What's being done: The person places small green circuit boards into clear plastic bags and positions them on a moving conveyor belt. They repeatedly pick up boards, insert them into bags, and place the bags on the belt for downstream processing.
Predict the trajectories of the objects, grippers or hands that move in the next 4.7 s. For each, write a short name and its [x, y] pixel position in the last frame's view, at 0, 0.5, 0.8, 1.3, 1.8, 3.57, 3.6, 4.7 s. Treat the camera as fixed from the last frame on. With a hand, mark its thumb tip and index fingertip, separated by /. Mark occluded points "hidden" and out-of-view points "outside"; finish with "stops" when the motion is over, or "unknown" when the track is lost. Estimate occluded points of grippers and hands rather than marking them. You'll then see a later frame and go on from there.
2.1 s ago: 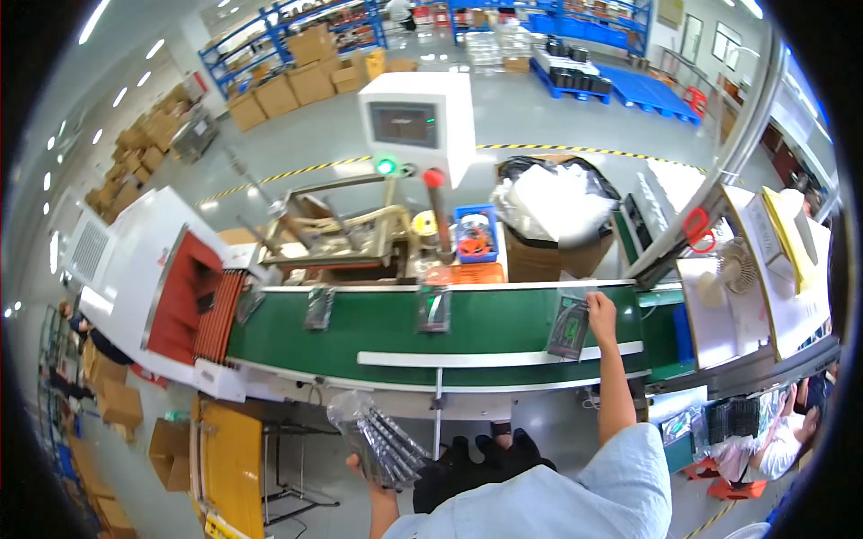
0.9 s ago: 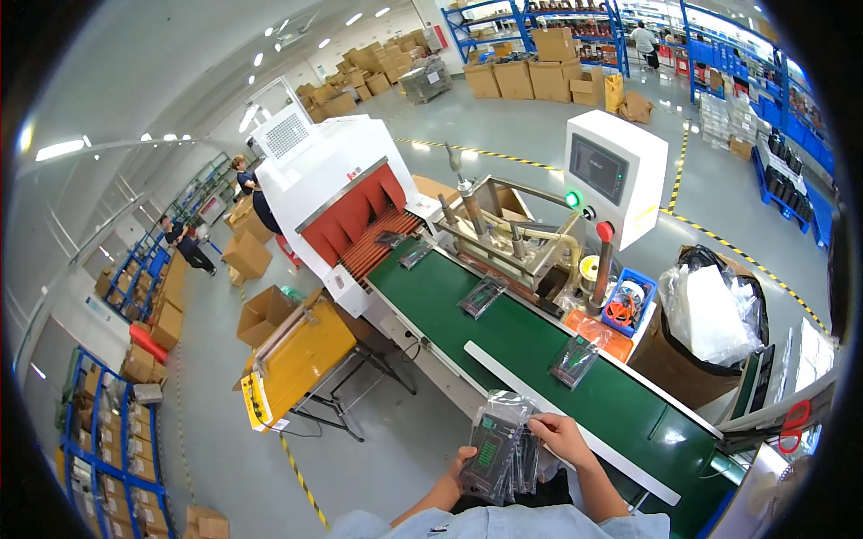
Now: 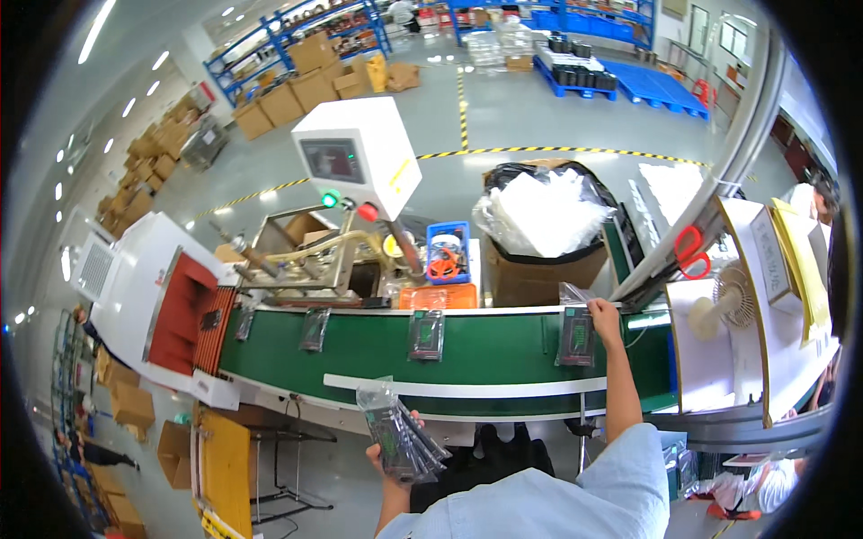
stack of bagged circuit boards: [401, 434] [419, 438] [419, 431] [437, 442] [436, 407] [446, 443] [446, 443] [386, 432]
bagged circuit board: [576, 333] [555, 327] [415, 341] stops
bagged circuit board: hidden hidden hidden hidden [478, 422] [548, 334] stops
left hand: [374, 447]/[401, 411] [389, 444]/[414, 423] [393, 441]/[417, 423] [425, 458]/[441, 437] [421, 425]/[439, 401] [434, 459]/[452, 448] [435, 459]/[453, 448] [376, 448]/[389, 416]
right hand: [591, 301]/[589, 307] [565, 303]/[568, 305] [501, 337]/[504, 342] [451, 405]/[454, 408] [483, 391]/[483, 393] [463, 422]/[462, 426] [462, 422]/[463, 426] [620, 296]/[619, 299]

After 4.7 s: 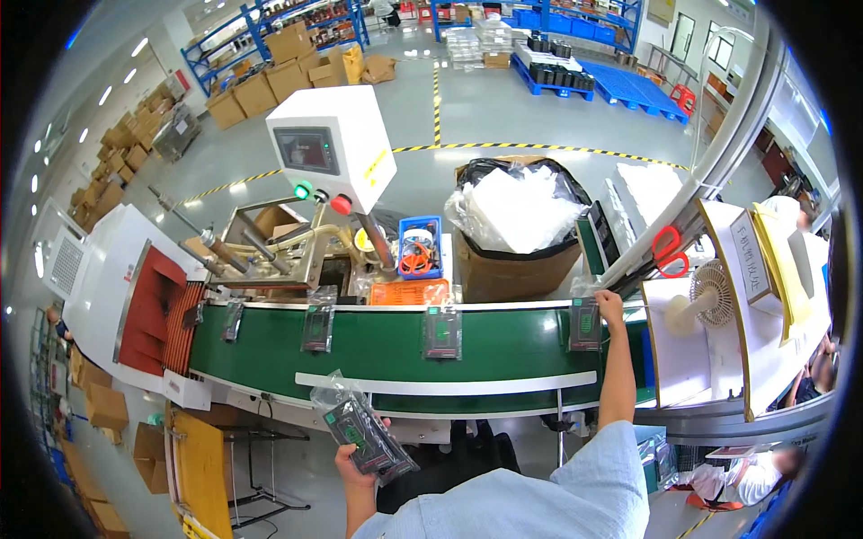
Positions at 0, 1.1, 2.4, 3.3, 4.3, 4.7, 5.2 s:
stack of bagged circuit boards: [363, 431] [406, 427] [368, 421] hidden hidden hidden hidden
bagged circuit board: [584, 321] [409, 336] stops
bagged circuit board: hidden hidden [606, 320] [549, 320] [516, 315] stops
bagged circuit board: hidden hidden hidden [377, 428] [446, 444] [466, 455] [478, 478]
left hand: [354, 448]/[366, 415] [403, 436]/[413, 422] [360, 434]/[369, 415] [372, 441]/[377, 419] [436, 457]/[441, 436] [447, 462]/[463, 448] [465, 482]/[478, 462]
right hand: [596, 293]/[595, 296] [425, 411]/[421, 411] [618, 289]/[617, 290] [564, 298]/[563, 301] [442, 410]/[436, 403] [549, 419]/[553, 395] [505, 473]/[502, 465]

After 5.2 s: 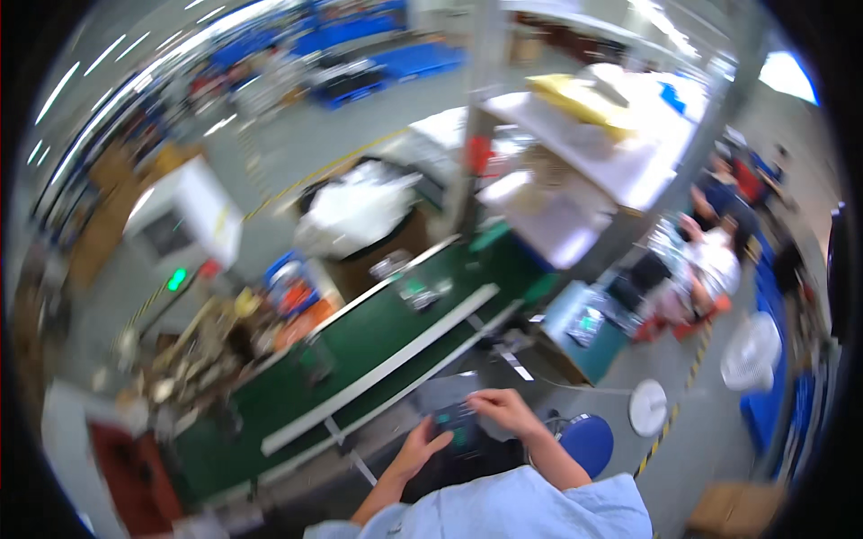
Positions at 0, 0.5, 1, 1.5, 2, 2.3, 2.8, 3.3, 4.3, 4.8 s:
bagged circuit board: [453, 420] [455, 392] [460, 264] [412, 286] stops
stack of bagged circuit boards: [585, 325] [585, 325] [585, 325] [585, 325] [585, 325] [585, 325] [585, 325] [587, 343] [643, 330] [675, 271]
left hand: [449, 433]/[448, 413] [371, 396]/[380, 386] [419, 400]/[421, 393] [423, 427]/[423, 418] [421, 432]/[424, 423] [488, 430]/[493, 425] [562, 346]/[546, 331] [567, 358]/[553, 339] [611, 347]/[611, 336] [662, 281]/[662, 269]
right hand: [474, 403]/[468, 401] [463, 362]/[465, 363] [459, 235]/[459, 238] [413, 265]/[416, 268] [442, 294]/[439, 288] [540, 388]/[536, 384] [610, 330]/[619, 326] [623, 353]/[618, 356] [634, 348]/[632, 349] [657, 303]/[652, 301]

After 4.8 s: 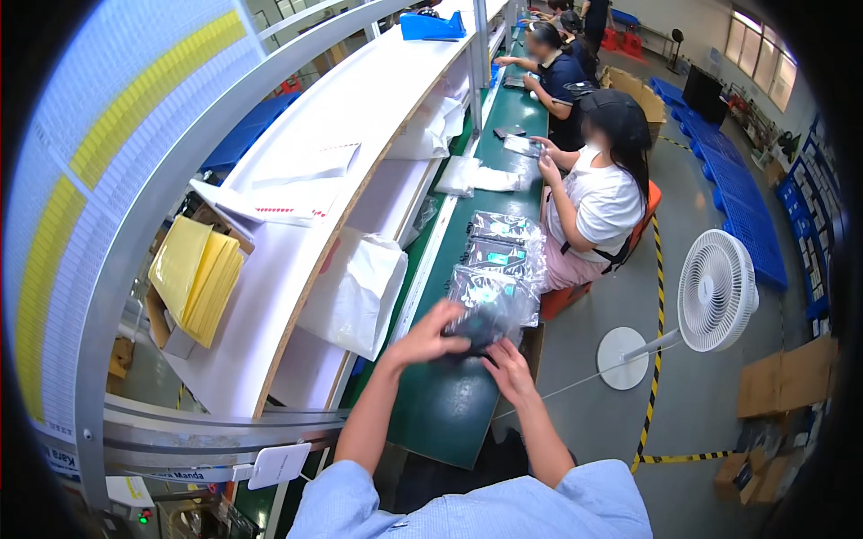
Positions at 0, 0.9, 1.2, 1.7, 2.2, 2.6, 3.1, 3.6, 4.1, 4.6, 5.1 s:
stack of bagged circuit boards: [479, 327] [470, 302] [481, 316] [468, 345] [395, 501] outside outside outside outside outside outside
left hand: [467, 349]/[468, 320] [472, 298]/[471, 288] [474, 313]/[469, 294] [457, 343]/[459, 330] [401, 499]/[422, 477] outside outside outside outside outside outside
right hand: [496, 351]/[498, 339] [490, 312]/[479, 305] [499, 317]/[488, 307] [486, 343]/[487, 333] [413, 483]/[416, 470] [348, 529]/[349, 525] outside [243, 538]/[252, 537] [239, 501]/[245, 499] outside outside

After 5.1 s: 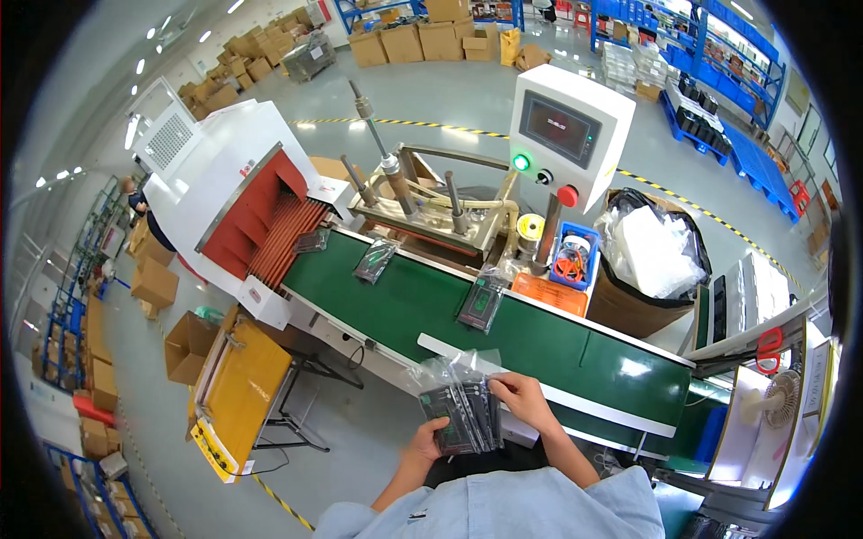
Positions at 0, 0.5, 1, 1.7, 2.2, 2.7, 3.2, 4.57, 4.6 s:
stack of bagged circuit boards: [461, 408] [449, 382] [406, 393] [453, 393] [468, 389] [469, 367] [472, 401] [468, 369] [470, 367]
bagged circuit board: hidden [499, 418] [532, 331] [414, 281] stops
bagged circuit board: hidden hidden hidden hidden [522, 426] [585, 392] [588, 347] [539, 326] [539, 326]
left hand: [445, 420]/[460, 409] [439, 390]/[453, 381] [385, 405]/[403, 388] [441, 406]/[452, 396] [467, 396]/[483, 385] [462, 368]/[484, 358] [464, 406]/[481, 394] [474, 371]/[493, 362] [467, 367]/[487, 359]
right hand: [494, 385]/[492, 381] [515, 393]/[512, 390] [559, 310]/[560, 313] [489, 374]/[481, 367] [528, 406]/[523, 403] [611, 377]/[608, 372] [607, 331]/[606, 334] [609, 383]/[605, 385] [627, 377]/[622, 378]

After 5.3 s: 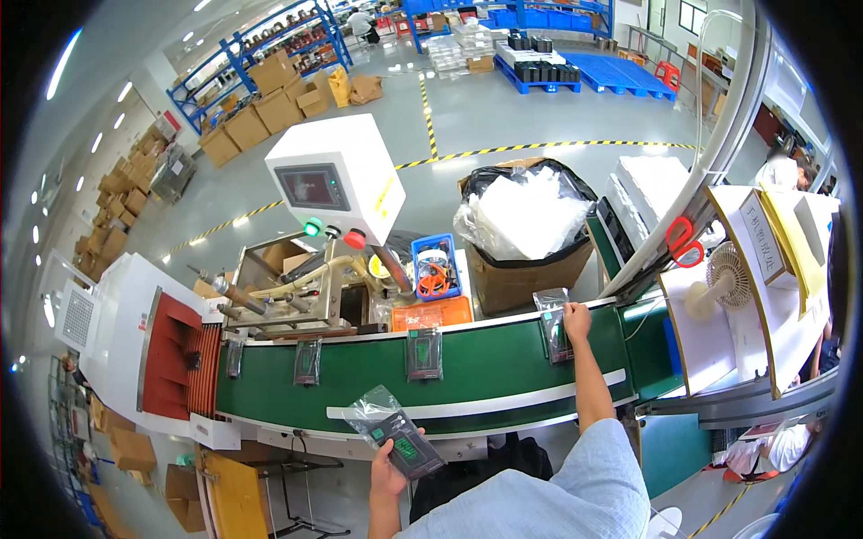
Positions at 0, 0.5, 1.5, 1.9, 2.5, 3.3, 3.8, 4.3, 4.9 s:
bagged circuit board: [554, 329] [425, 487] [425, 487] [425, 487] [425, 487] hidden hidden hidden hidden
bagged circuit board: [399, 438] [422, 478] [490, 467] [565, 326] [562, 331] hidden hidden hidden hidden
stack of bagged circuit boards: hidden hidden hidden hidden hidden [712, 428] [694, 443] [676, 463] [669, 491]
left hand: [390, 442]/[406, 426] [425, 479]/[436, 473] [477, 472]/[491, 461] [496, 461]/[505, 456] [504, 466]/[514, 463] [714, 420]/[701, 401] [696, 434]/[686, 427] [670, 465]/[671, 432] [661, 504]/[665, 482]
right hand: [565, 305]/[568, 307] [438, 456]/[420, 431] [507, 442]/[505, 442] [579, 302]/[576, 301] [571, 367]/[568, 365] [711, 448]/[706, 452] [705, 451]/[698, 453] [685, 471]/[675, 470] [679, 492]/[682, 484]

